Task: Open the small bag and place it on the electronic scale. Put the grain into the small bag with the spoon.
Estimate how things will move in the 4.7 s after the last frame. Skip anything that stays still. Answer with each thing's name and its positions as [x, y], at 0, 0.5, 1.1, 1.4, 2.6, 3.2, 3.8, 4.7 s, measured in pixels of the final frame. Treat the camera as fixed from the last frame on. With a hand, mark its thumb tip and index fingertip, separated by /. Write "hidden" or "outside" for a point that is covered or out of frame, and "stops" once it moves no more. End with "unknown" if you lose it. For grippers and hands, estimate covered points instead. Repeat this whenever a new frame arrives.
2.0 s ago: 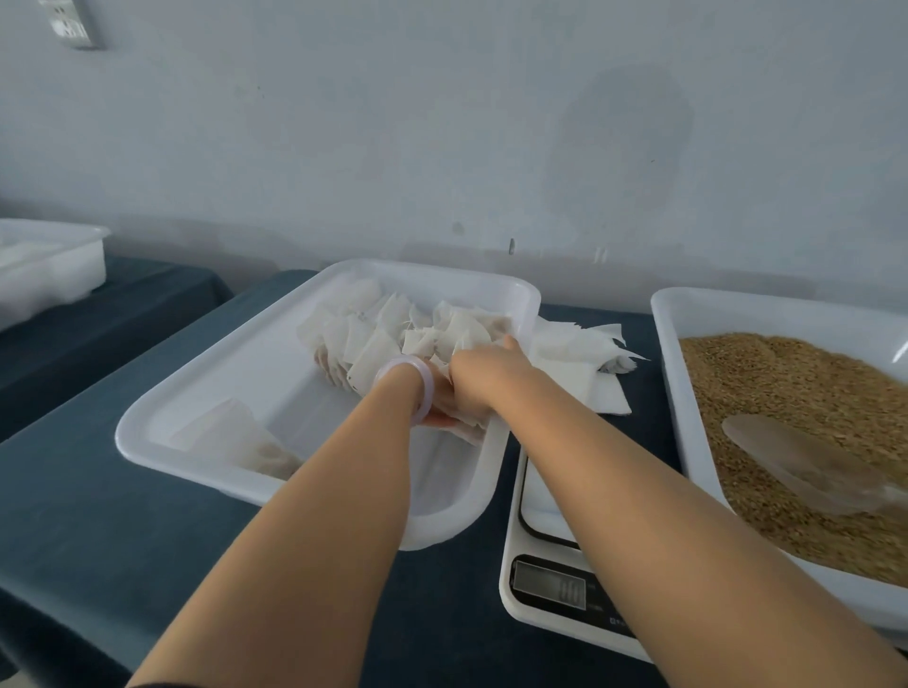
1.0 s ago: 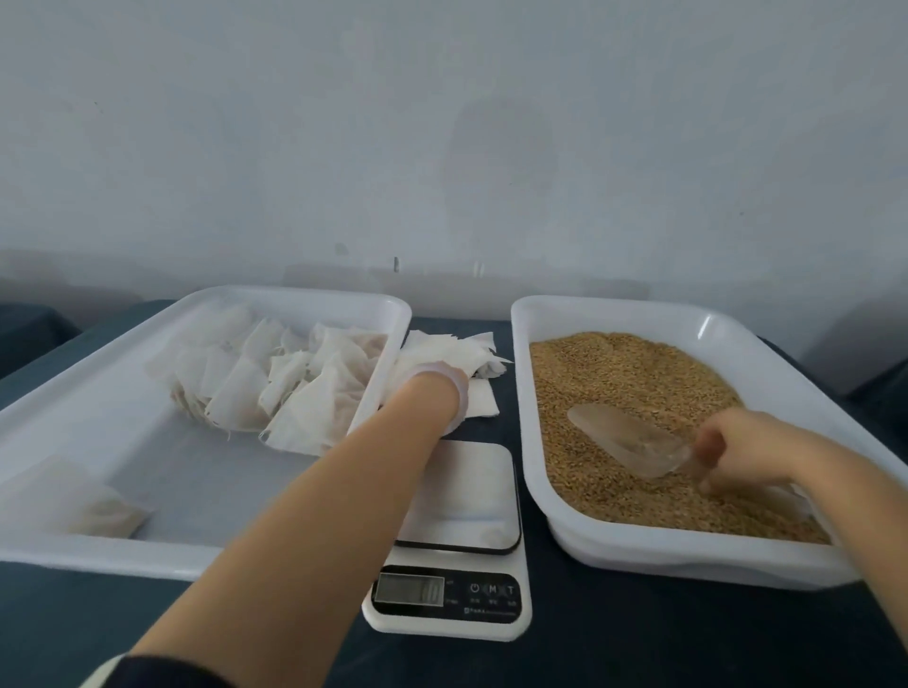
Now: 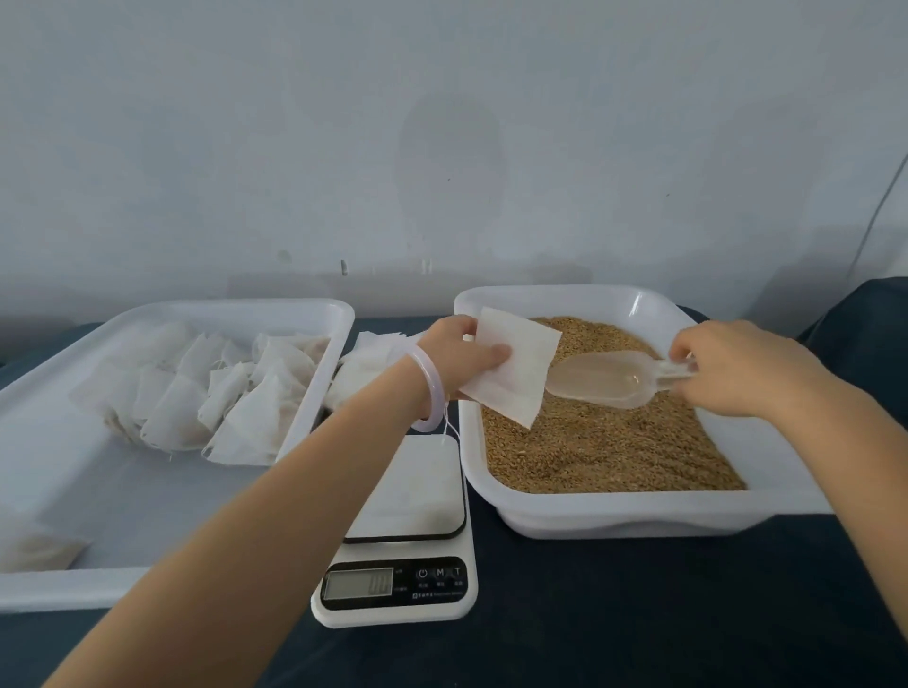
clear plastic scoop: [617, 379] [582, 334] [580, 307] [593, 307] [572, 300] [628, 422] [601, 411] [642, 409]
small white drawstring bag: [511, 365] [553, 386] [577, 397] [566, 414] [547, 432] [481, 376] [490, 372] [523, 397]
left hand: [505, 348]/[499, 337] [550, 372]/[525, 354] [570, 348]/[568, 386] [558, 379]/[553, 390] [594, 415]/[600, 417] [526, 377]/[508, 352] [548, 363]/[514, 355] [569, 402]/[541, 369]
right hand: [680, 377]/[679, 372] [560, 364]/[604, 399] [573, 394]/[587, 372] [590, 402]/[599, 380] [570, 388]/[582, 386] [650, 423]/[654, 410] [630, 404]/[628, 400] [680, 398]/[673, 383]

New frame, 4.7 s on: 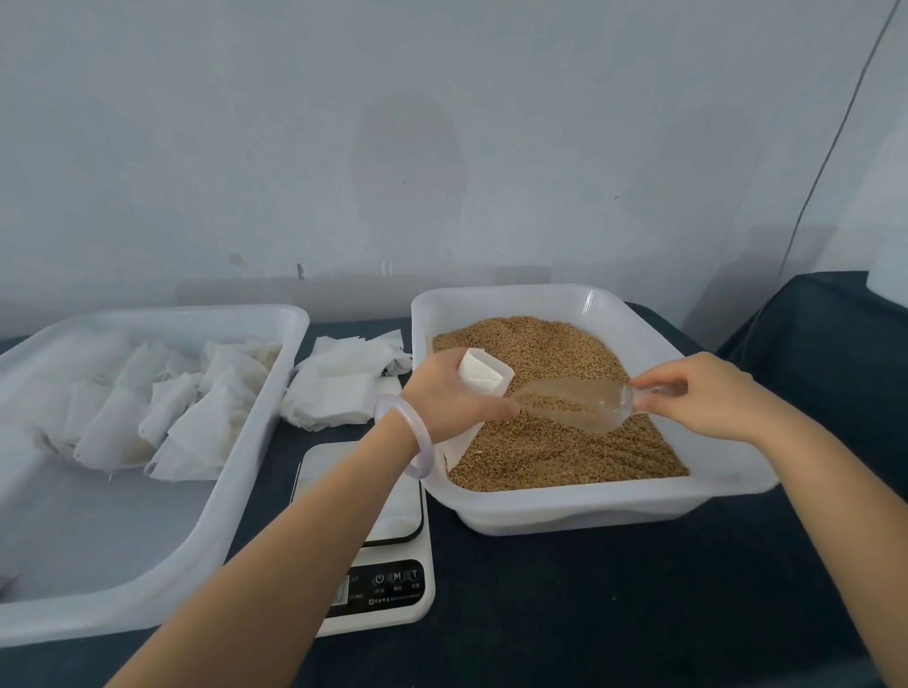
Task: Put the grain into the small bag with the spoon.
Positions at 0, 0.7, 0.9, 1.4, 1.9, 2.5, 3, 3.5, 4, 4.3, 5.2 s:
clear plastic scoop: [586, 404] [573, 348] [566, 345] [570, 361] [564, 360] [565, 367] [578, 369] [588, 421] [587, 379] [570, 353] [585, 421]
small white drawstring bag: [475, 397] [480, 410] [480, 411] [492, 420] [493, 423] [489, 423] stops
left hand: [519, 401]/[491, 369] [526, 414]/[498, 368] [524, 414]/[497, 366] [520, 421]/[503, 397] [517, 423]/[507, 395] [511, 422]/[504, 406] [506, 418]/[491, 409] [501, 408]/[482, 401] [501, 413]/[485, 403] [504, 421]/[493, 413] [498, 412]/[483, 401]
right hand: [625, 392]/[619, 378] [624, 329]/[604, 309] [614, 319]/[600, 298] [613, 334]/[596, 315] [604, 327]/[588, 310] [610, 338]/[591, 320] [635, 359]/[620, 342] [613, 396]/[598, 382] [631, 375]/[622, 357] [619, 324]/[601, 304] [611, 392]/[594, 381]

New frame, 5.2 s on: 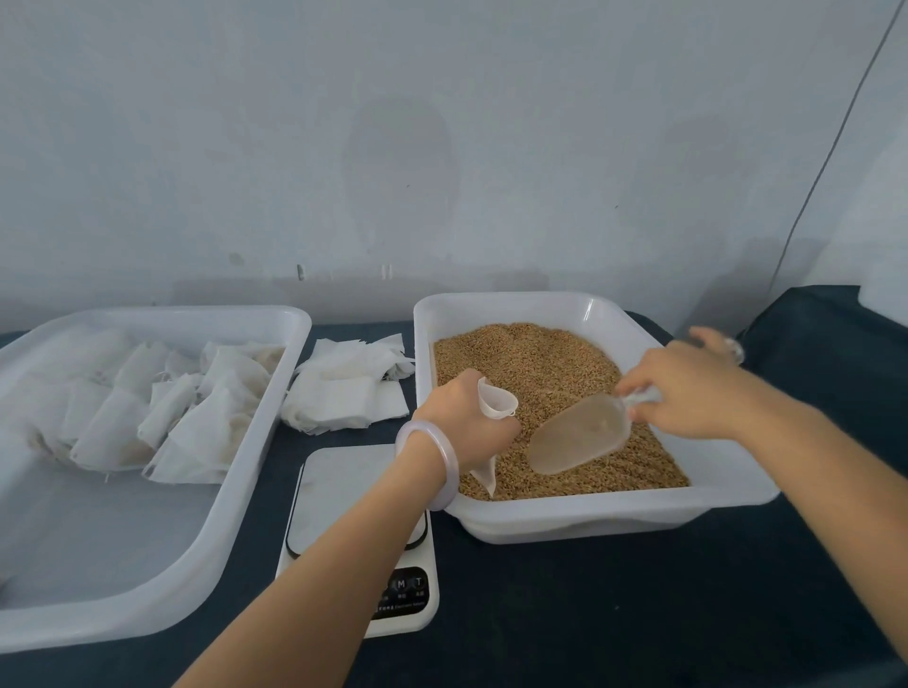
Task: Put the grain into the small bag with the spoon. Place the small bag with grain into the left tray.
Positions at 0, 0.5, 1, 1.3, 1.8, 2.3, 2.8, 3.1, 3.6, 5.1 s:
clear plastic scoop: [589, 430] [577, 395] [566, 356] [560, 353] [555, 439] [550, 446] stops
small white drawstring bag: [491, 427] [494, 430] [493, 431] [494, 432] [489, 421] [401, 374] [354, 429] [364, 463] [365, 470] [360, 459]
left hand: [503, 419]/[488, 408] [511, 424]/[492, 411] [513, 421]/[490, 406] [513, 419]/[491, 399] [500, 382]/[504, 393] [421, 330]/[418, 350] [348, 445]/[338, 438] [352, 471]/[341, 470] [359, 478]/[342, 468] [364, 470]/[348, 444]
right hand: [614, 401]/[598, 389] [617, 391]/[606, 374] [619, 323]/[597, 303] [615, 325]/[596, 302] [577, 426]/[575, 410] [382, 389]/[385, 392] [343, 439]/[367, 438] [372, 462]/[400, 454] [371, 459]/[392, 458] [344, 493]/[370, 450]

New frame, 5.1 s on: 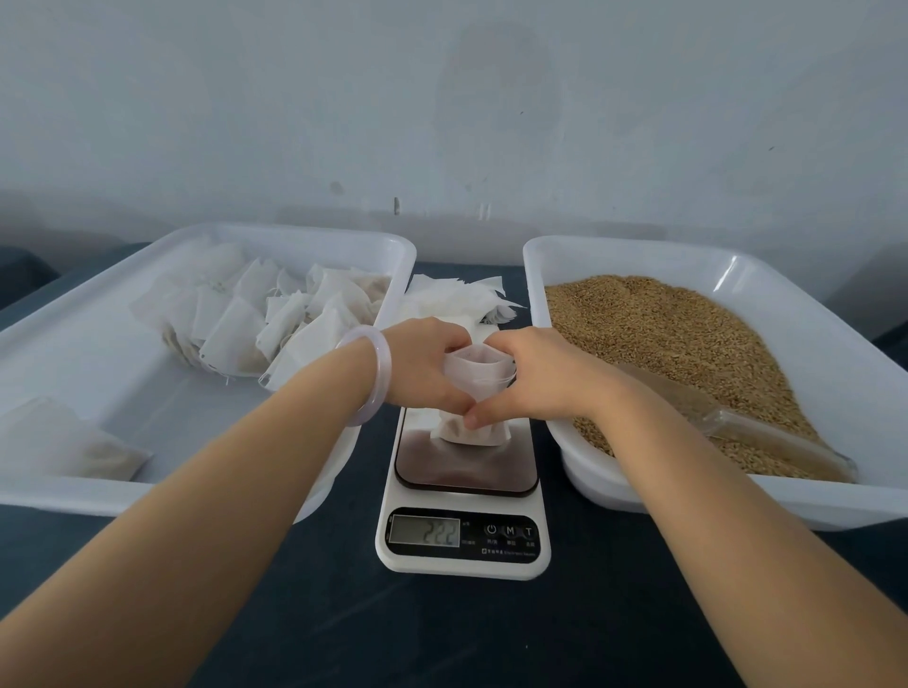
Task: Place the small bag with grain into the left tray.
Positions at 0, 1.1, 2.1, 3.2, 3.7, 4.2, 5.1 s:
small white drawstring bag: [475, 394] [476, 393] [476, 388] [342, 352] [338, 388] [342, 390] [301, 346]
left hand: [477, 408]/[465, 377] [479, 407]/[464, 380] [473, 379]/[459, 373] [312, 298]/[315, 308] [324, 341]/[330, 337] [319, 353]/[319, 358] [378, 273]/[371, 279]
right hand: [458, 427]/[486, 388] [460, 427]/[492, 389] [465, 401]/[484, 378] [346, 307]/[341, 284] [325, 359]/[339, 356] [323, 353]/[326, 346] [452, 350]/[456, 341]

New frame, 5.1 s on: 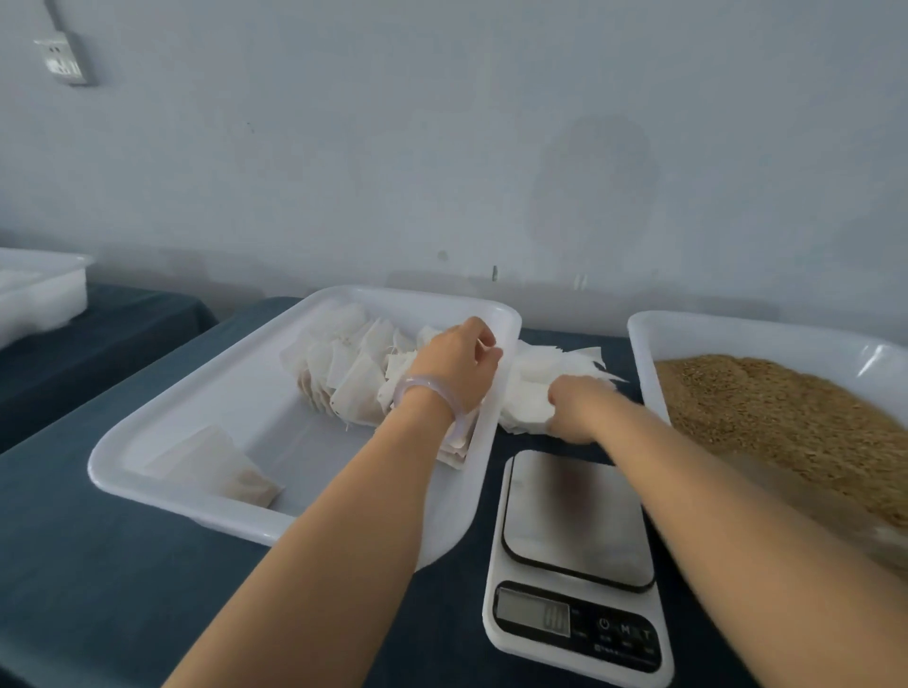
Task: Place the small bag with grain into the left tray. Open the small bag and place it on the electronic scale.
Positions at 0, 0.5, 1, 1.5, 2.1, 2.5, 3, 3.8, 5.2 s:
small white drawstring bag: hidden hidden [573, 374] [595, 372] [599, 379] [579, 408] [583, 413] [596, 415] [594, 396]
left hand: [493, 342]/[486, 347] [506, 348]/[503, 347] [553, 382]/[562, 319] [581, 373]/[573, 343] [574, 384]/[557, 364] [584, 357]/[575, 392] [588, 394]/[571, 410] [616, 401]/[586, 371] [600, 388]/[584, 412]
right hand: [556, 420]/[557, 411] [553, 418]/[556, 420] [573, 353]/[564, 358] [613, 366]/[627, 333] [611, 364]/[631, 351] [598, 383]/[608, 374] [591, 390]/[603, 377] [615, 407]/[592, 358] [618, 396]/[634, 371]

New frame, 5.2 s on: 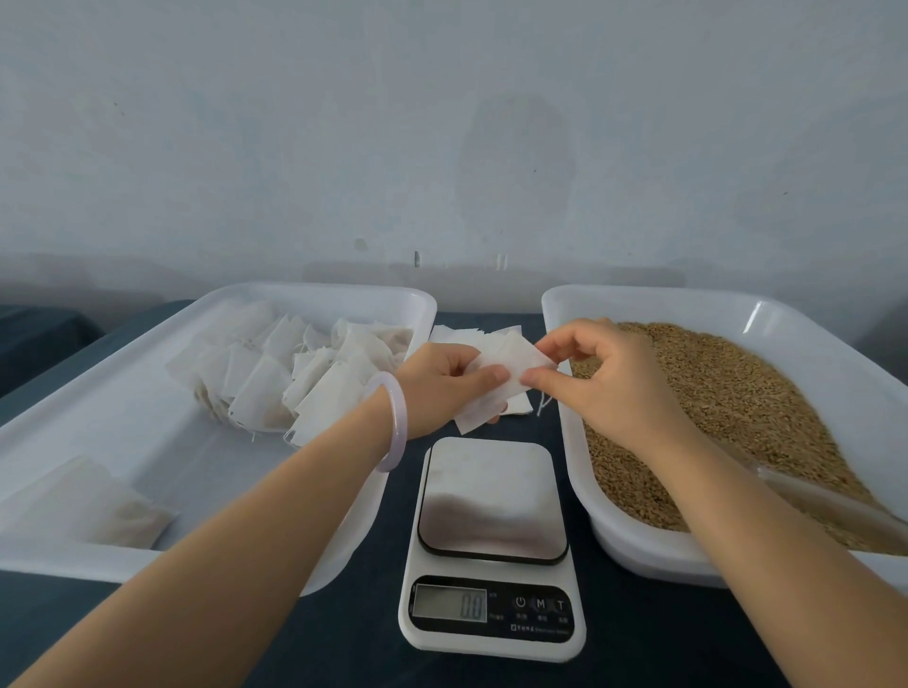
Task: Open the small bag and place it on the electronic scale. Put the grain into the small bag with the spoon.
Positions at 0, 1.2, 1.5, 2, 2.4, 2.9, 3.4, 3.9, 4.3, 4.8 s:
clear plastic scoop: [773, 482] [773, 482] [773, 482] [745, 472] [747, 444] [746, 446] [785, 420] [880, 357] outside [905, 340]
small white drawstring bag: [497, 376] [491, 417] [500, 415] [496, 392] [490, 388] [496, 392] [694, 370] [682, 396] [679, 396] [678, 413]
left hand: [505, 367]/[491, 393] [517, 452]/[519, 435] [530, 448]/[526, 432] [532, 398]/[523, 410] [535, 392]/[514, 394] [543, 414]/[519, 398] [735, 397]/[690, 353] [713, 408]/[678, 376] [723, 408]/[685, 382] [724, 433]/[688, 398]
right hand: [518, 374]/[530, 347] [524, 409]/[509, 406] [700, 452]/[693, 433] [757, 500]/[750, 469] [765, 436]/[739, 406] [746, 436]/[728, 412] [785, 406]/[769, 379] [887, 367]/[876, 339] outside/[907, 336] [899, 294]/[849, 272]

